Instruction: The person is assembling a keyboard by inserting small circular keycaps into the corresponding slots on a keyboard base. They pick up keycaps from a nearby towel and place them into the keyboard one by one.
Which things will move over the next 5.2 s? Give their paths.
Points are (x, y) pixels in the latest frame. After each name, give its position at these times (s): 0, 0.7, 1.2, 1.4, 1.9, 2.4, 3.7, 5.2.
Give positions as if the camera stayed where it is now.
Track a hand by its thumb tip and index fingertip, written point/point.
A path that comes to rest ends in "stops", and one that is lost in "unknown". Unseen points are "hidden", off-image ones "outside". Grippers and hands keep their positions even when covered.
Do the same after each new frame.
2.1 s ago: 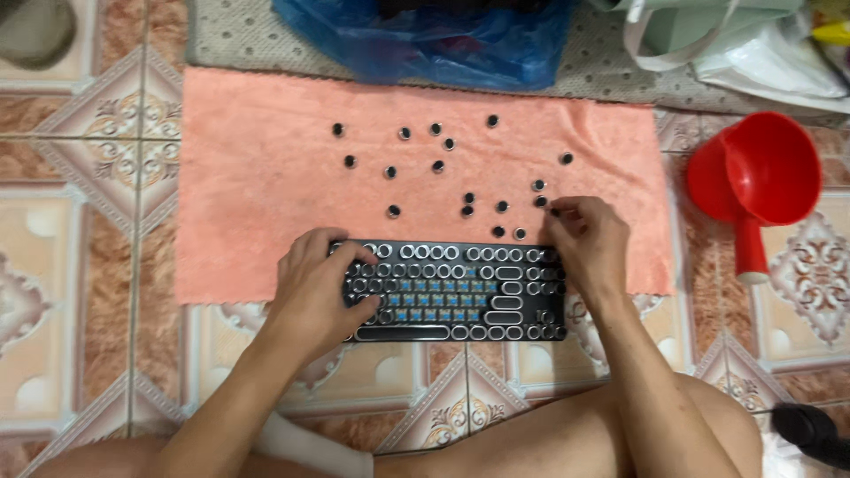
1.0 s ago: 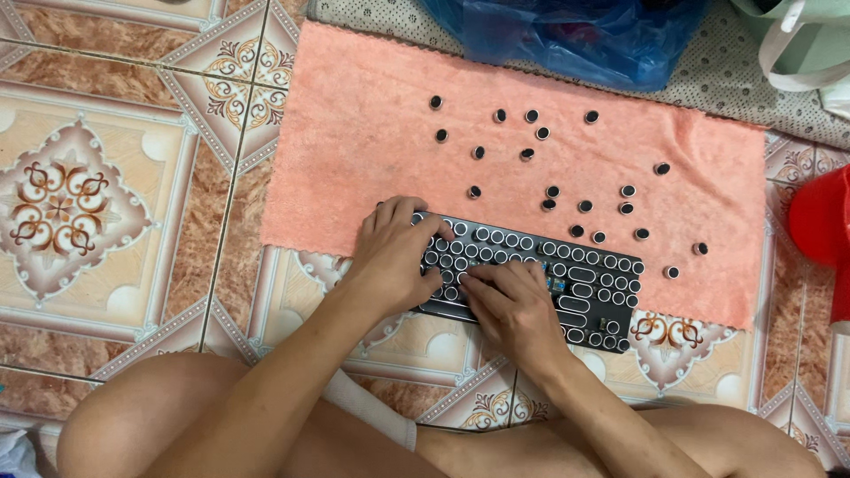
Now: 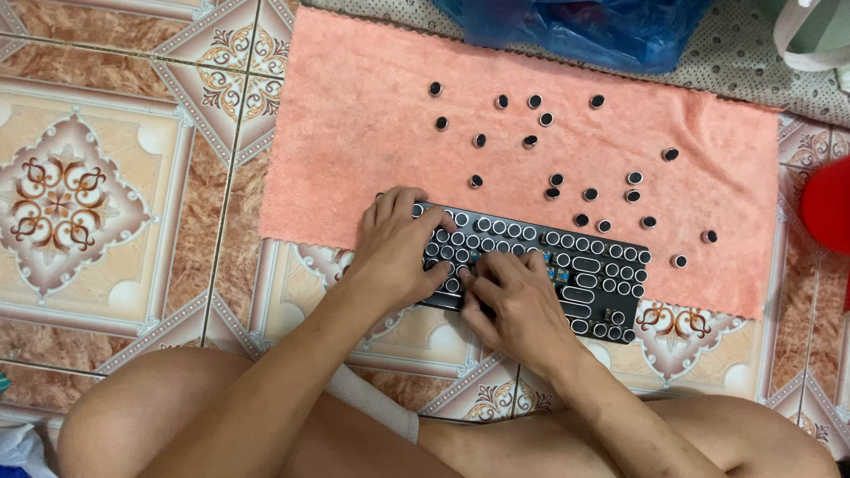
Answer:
left hand: (446, 269)/(450, 231) (466, 271)/(452, 233) (470, 272)/(459, 222) (467, 270)/(455, 214) (451, 291)/(462, 215) (455, 284)/(464, 214) (438, 310)/(462, 218) (442, 317)/(462, 216)
right hand: (462, 295)/(475, 298) (509, 324)/(511, 322) (556, 339)/(570, 345) (585, 324)/(601, 342) (573, 328)/(591, 346) (553, 317)/(574, 333) (480, 296)/(478, 284) (458, 298)/(467, 284)

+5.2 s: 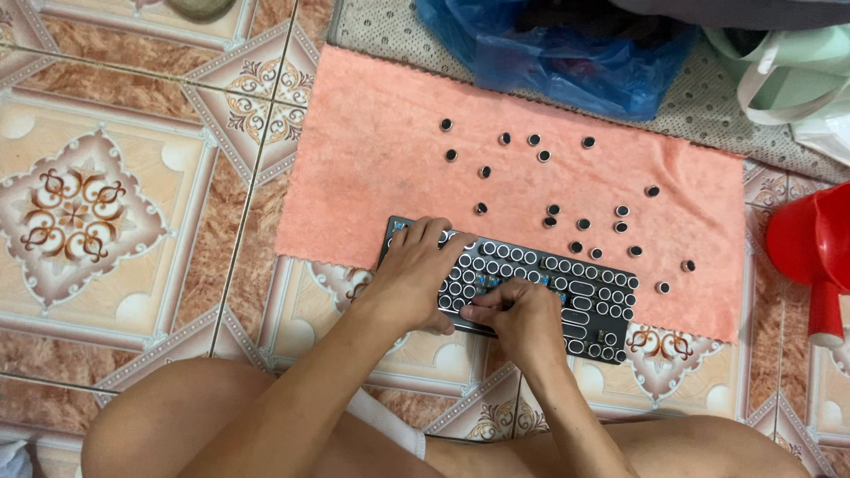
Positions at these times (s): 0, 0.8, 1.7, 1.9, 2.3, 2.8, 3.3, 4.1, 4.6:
left hand: (452, 333)/(472, 238) (470, 290)/(470, 237) (462, 279)/(467, 235) (468, 285)/(466, 234) (477, 287)/(468, 234) (489, 280)/(472, 232) (443, 227)/(443, 237) (468, 255)/(437, 256) (471, 244)/(444, 251)
right hand: (466, 316)/(474, 302) (469, 304)/(475, 305) (523, 304)/(518, 302) (521, 310)/(513, 307) (498, 316)/(491, 318) (498, 315)/(489, 316) (497, 309)/(496, 316) (551, 193)/(555, 181) (589, 149)/(602, 130)

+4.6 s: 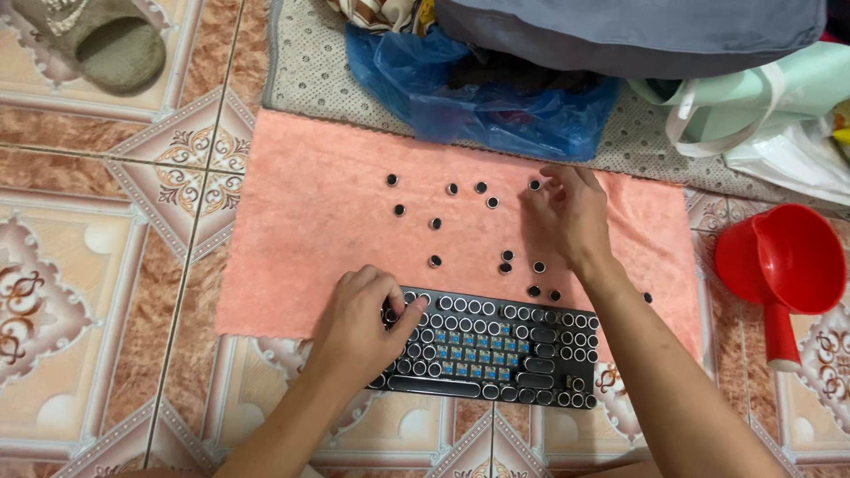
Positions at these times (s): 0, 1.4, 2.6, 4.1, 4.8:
round black keycap: (535, 185) (427, 339) (438, 336) stops
left hand: (420, 307)/(392, 319) (412, 327)/(413, 298) (431, 345)/(423, 303) stops
right hand: (533, 193)/(544, 174) (439, 343)/(430, 348) (440, 341)/(445, 334) (439, 338)/(442, 337) (443, 339)/(450, 341)

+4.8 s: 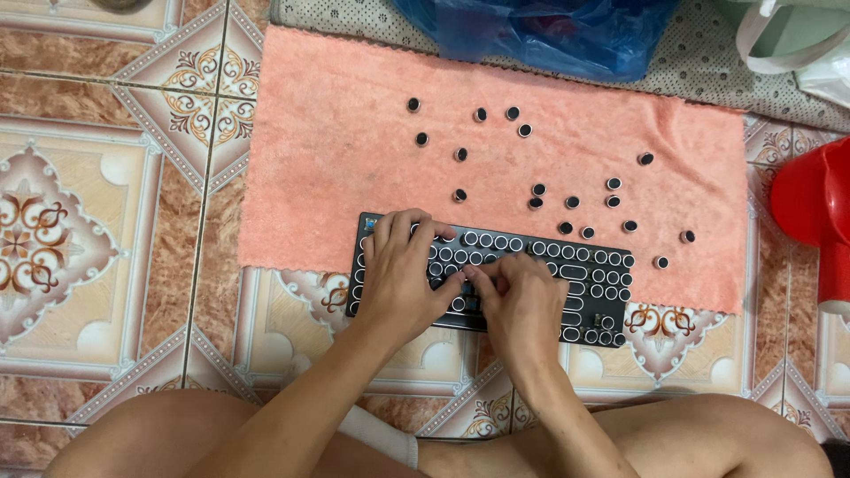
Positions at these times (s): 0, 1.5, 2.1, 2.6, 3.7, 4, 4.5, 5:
round black keycap: (413, 105) (413, 105) (413, 105) (413, 105) (413, 105) (413, 105) (417, 112) (463, 197)
left hand: (459, 283)/(450, 238) (419, 256)/(439, 233) (425, 248)/(437, 236) (429, 247)/(437, 237) (459, 272)/(453, 250) (456, 274)/(452, 251) (455, 278)/(452, 251) (449, 279)/(450, 252)
right hand: (470, 274)/(477, 276) (487, 296)/(473, 281) (491, 310)/(470, 271) (486, 311)/(467, 273) (473, 297)/(464, 282) (486, 285)/(472, 260) (422, 113)/(415, 109) (469, 197)/(475, 196)

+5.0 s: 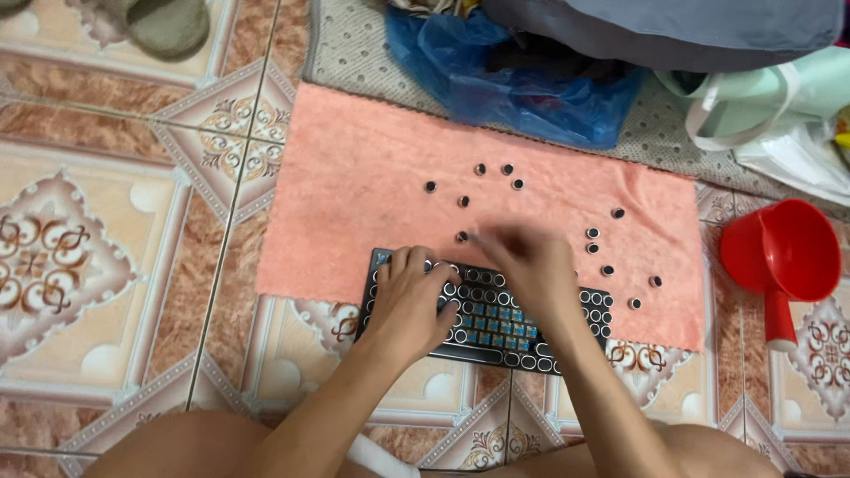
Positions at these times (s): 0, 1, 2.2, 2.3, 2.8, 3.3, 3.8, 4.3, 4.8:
round black keycap: (470, 236) (470, 320) stops
left hand: (451, 310)/(453, 285) (460, 323)/(455, 285) (444, 268)/(434, 278) (450, 274)/(433, 283) (462, 279)/(426, 305) (454, 277)/(434, 295) (453, 276)/(443, 280) (444, 279)/(444, 277) (436, 276)/(448, 269)
right hand: (475, 237)/(479, 236) (469, 325)/(471, 322) (557, 339)/(535, 324) (554, 342)/(531, 326) (558, 342)/(534, 328) (555, 341)/(532, 327) (558, 340)/(534, 325) (560, 339)/(536, 325) (601, 233)/(610, 228)

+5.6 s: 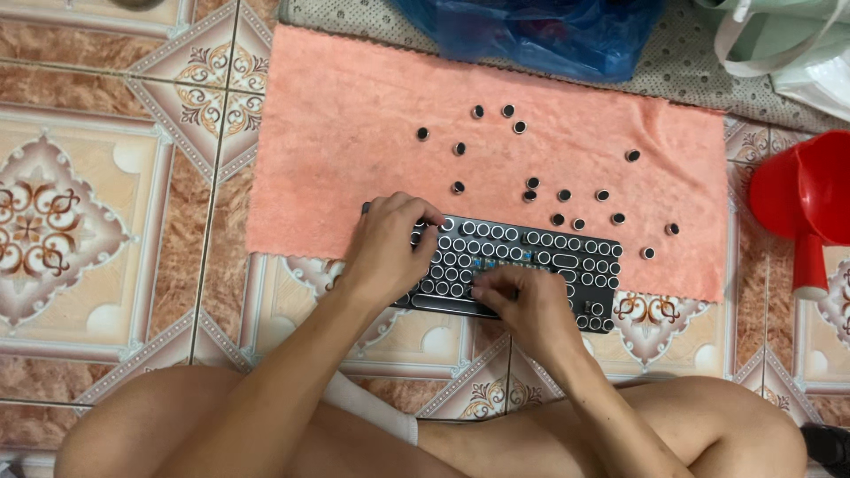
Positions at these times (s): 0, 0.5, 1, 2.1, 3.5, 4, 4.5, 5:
round black keycap: (578, 224) (578, 224) (578, 224) (578, 224) (485, 291) stops
left hand: (430, 233)/(439, 226) (433, 236)/(441, 227) (433, 239)/(441, 230) (473, 295)/(457, 213) (427, 247)/(445, 216) (426, 246)/(446, 217) (424, 246)/(445, 218) (357, 196)/(346, 168)
right hand: (474, 294)/(471, 283) (474, 293)/(473, 285) (479, 292)/(477, 281) (630, 209)/(632, 192) (488, 297)/(481, 290) (487, 296)/(484, 291) stops

